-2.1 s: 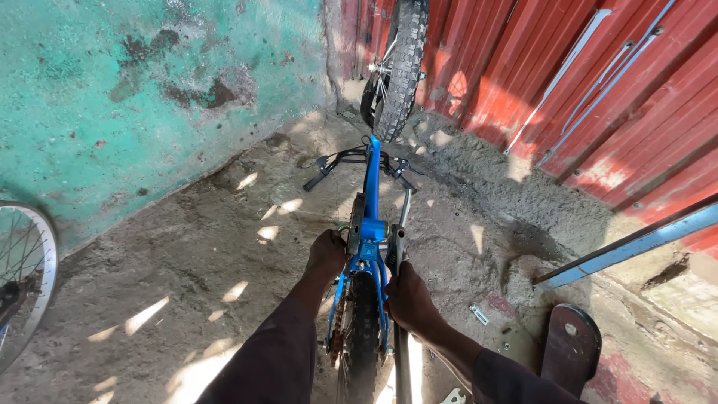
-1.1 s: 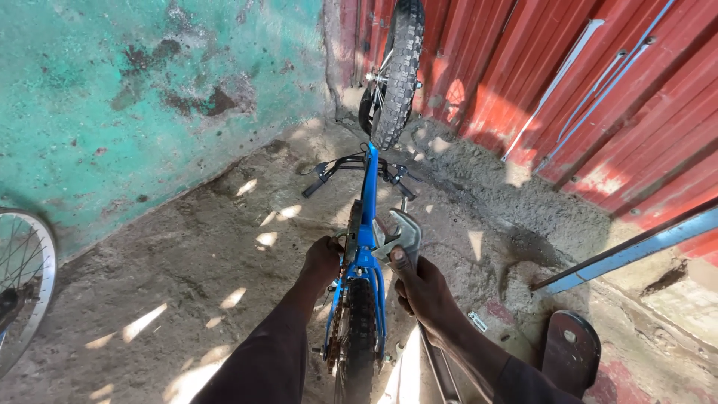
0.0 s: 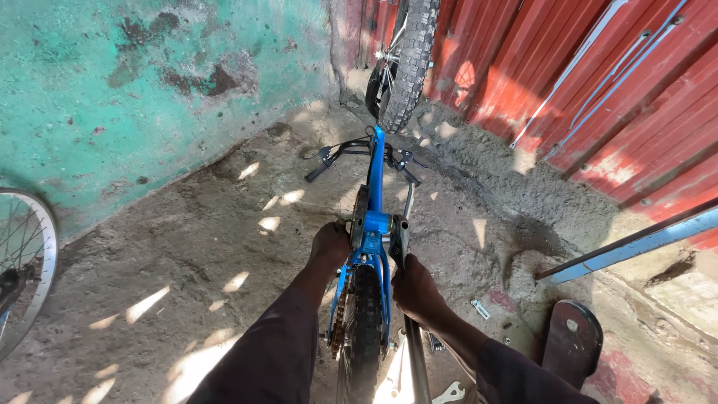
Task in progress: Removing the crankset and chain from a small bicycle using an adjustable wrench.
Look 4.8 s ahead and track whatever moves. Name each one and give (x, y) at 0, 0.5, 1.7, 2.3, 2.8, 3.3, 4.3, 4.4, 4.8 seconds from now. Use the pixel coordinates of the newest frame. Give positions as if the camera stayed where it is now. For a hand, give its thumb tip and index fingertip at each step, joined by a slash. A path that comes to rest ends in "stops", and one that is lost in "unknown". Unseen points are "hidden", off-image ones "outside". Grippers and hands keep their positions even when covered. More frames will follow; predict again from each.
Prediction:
large adjustable wrench: (411, 314) (405, 313) (448, 280) (434, 312) (414, 311) (408, 308) (411, 307) (409, 304) (405, 302)
silver one-piece crank: (408, 204) (404, 209) (404, 207) (405, 211) (408, 206) (409, 207) (407, 215) (408, 213) (406, 236)
left hand: (346, 234)/(338, 238) (344, 214)/(341, 246) (346, 210)/(345, 242) (347, 212)/(347, 240) (348, 212)/(349, 240) (341, 213)/(340, 247) (315, 248)/(323, 231) (319, 223)/(330, 241) (342, 207)/(344, 203)
right hand: (400, 275)/(400, 276) (394, 270)/(389, 279) (456, 239)/(435, 265) (431, 292)/(416, 289) (408, 301)/(395, 308) (398, 292)/(394, 307) (403, 289)/(403, 300) (400, 289)/(400, 300) (399, 288)/(397, 299)

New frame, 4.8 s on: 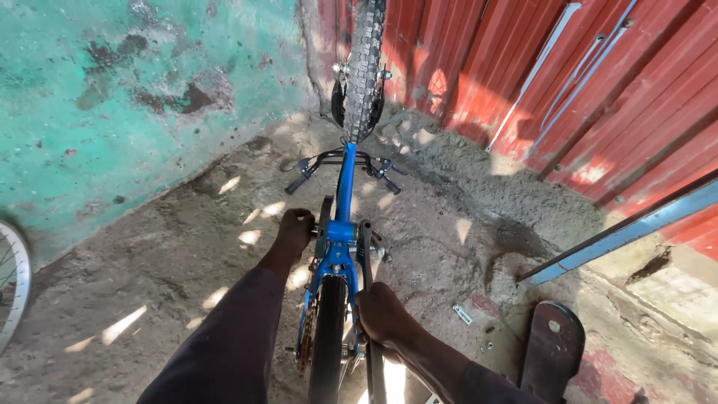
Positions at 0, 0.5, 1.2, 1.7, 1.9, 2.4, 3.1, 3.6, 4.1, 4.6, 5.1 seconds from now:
large adjustable wrench: (371, 309) (372, 314) (387, 332) (405, 332) (413, 320) (408, 339) (381, 307) stops
silver one-piece crank: (377, 242) (368, 252) (377, 213) (375, 223) (374, 221) (379, 221) (365, 239) stops
left hand: (311, 216)/(314, 213) (308, 190)/(310, 185) (286, 243)/(287, 264) (302, 245)/(304, 263) (299, 239)/(310, 253) (306, 228)/(311, 237) (307, 170)/(317, 184) (305, 169)/(318, 193) stops
right hand: (358, 296)/(355, 308) (357, 297)/(354, 312) (368, 308)/(368, 328) (396, 323)/(399, 332) (403, 318)/(409, 298) (397, 318)/(410, 292) (356, 240)/(357, 223) (360, 239)/(365, 219) (356, 250)/(367, 225) (362, 234)/(361, 221) (361, 239)/(362, 222)

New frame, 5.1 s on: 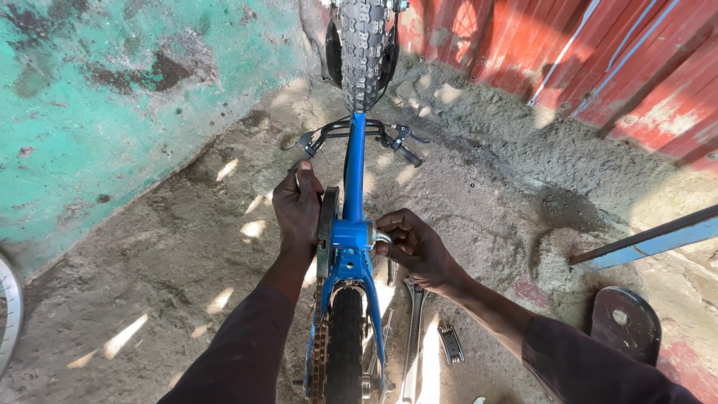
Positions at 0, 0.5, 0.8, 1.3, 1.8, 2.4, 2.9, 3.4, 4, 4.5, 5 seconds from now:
silver one-piece crank: (389, 247) (390, 249) (392, 252) (391, 254) (393, 252) (394, 253) (393, 265) stops
left hand: (299, 162)/(319, 193) (300, 164)/(320, 193) (302, 167)/(322, 192) (303, 174)/(324, 186) (304, 172)/(323, 185) (305, 173)/(323, 187) (307, 173)/(325, 188) (309, 173)/(327, 187) (309, 174)/(326, 189) (312, 178)/(324, 191) (311, 180)/(323, 194)
right hand: (378, 246)/(377, 222) (376, 247)/(378, 228) (377, 244)/(376, 227) (377, 247)/(379, 238) (379, 247)/(381, 232) (379, 247)/(379, 230) (383, 245)/(382, 230) (381, 242)/(381, 232) (398, 293)/(409, 282) (441, 349)/(429, 352) (447, 382)/(454, 371)

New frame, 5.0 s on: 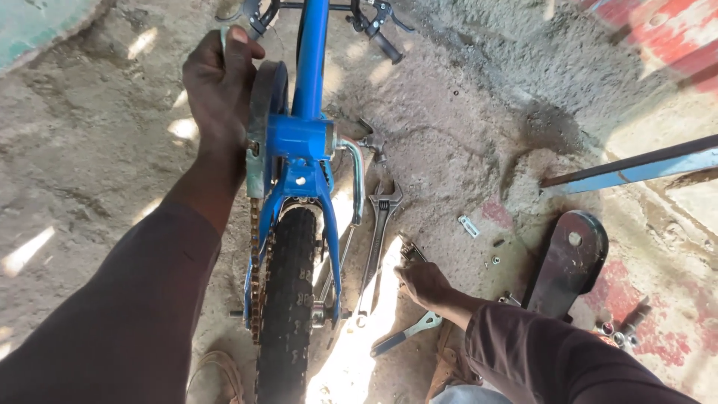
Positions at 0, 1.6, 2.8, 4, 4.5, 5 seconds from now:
large adjustable wrench: (374, 249) (381, 239) (464, 212) stops
silver one-piece crank: (358, 172) (357, 156) (366, 145) (361, 140) (351, 155) (342, 184)
left hand: (236, 32)/(260, 61) (233, 21)/(256, 46) (228, 14)/(263, 46) (230, 14)/(262, 44) (223, 16)/(259, 45) (229, 78)/(253, 92)
right hand: (400, 287)/(408, 278) (373, 268)/(376, 235) (333, 145)/(338, 110) (333, 142)/(337, 108) (337, 137)/(336, 127) (345, 138)/(348, 110)

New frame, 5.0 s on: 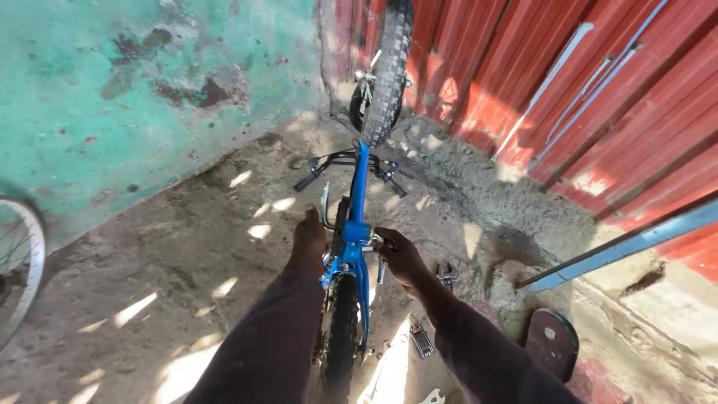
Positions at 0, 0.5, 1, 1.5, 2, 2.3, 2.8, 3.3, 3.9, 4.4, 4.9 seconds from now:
left hand: (317, 208)/(323, 216) (352, 231)/(323, 225) (355, 233)/(331, 221) (357, 229)/(330, 217) stops
right hand: (378, 242)/(379, 227) (376, 242)/(377, 229) (367, 247)/(374, 238) (372, 252)/(374, 241) (367, 260)/(374, 239) (368, 267)/(379, 239) (376, 237)/(374, 229) (373, 235)/(372, 234) (384, 243)/(377, 242) (382, 240)/(373, 240) (379, 231)/(374, 231)

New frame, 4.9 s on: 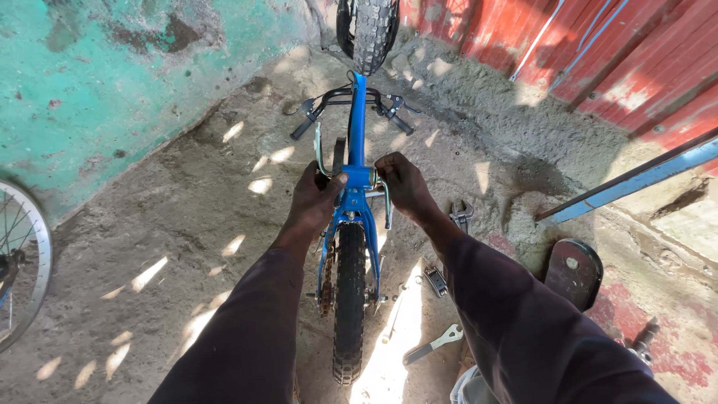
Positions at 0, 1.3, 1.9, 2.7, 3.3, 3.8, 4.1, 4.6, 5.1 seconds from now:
right hand: (382, 171)/(377, 171) (374, 183)/(375, 170) (374, 184)/(375, 170) (388, 167)/(380, 169) (389, 184)/(382, 184) (383, 176)/(376, 171) (375, 183)/(376, 172) (375, 182)/(375, 179) (377, 176)/(376, 177)

